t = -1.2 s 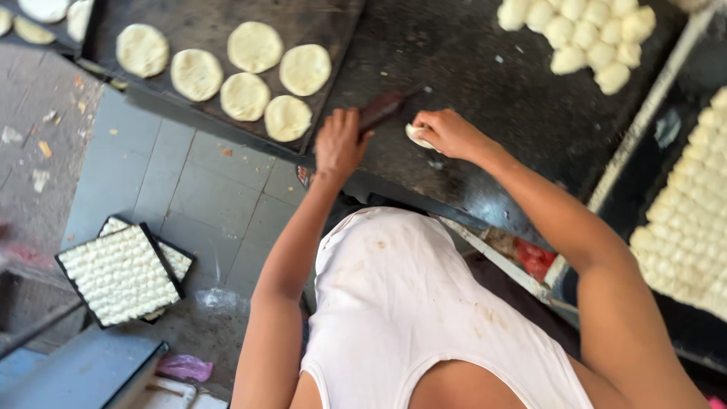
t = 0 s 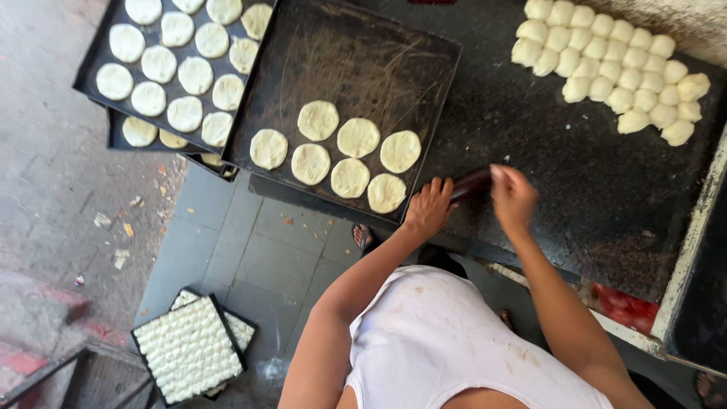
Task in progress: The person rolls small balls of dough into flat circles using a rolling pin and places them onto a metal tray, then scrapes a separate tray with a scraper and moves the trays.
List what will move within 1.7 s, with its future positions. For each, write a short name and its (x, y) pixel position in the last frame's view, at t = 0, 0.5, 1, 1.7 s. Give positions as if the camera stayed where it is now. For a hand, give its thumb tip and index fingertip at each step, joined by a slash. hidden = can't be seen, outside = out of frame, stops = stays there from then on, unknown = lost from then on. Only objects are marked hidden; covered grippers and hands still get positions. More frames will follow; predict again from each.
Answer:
small dough ball: (678, 132) (678, 132) (634, 160) (576, 198)
left hand: (454, 205)/(447, 180) (458, 202)/(443, 183) (460, 198)/(438, 186) (472, 199)/(454, 184)
right hand: (495, 171)/(494, 169) (537, 193)/(532, 189) (632, 130)/(646, 130) (539, 224)/(567, 198)

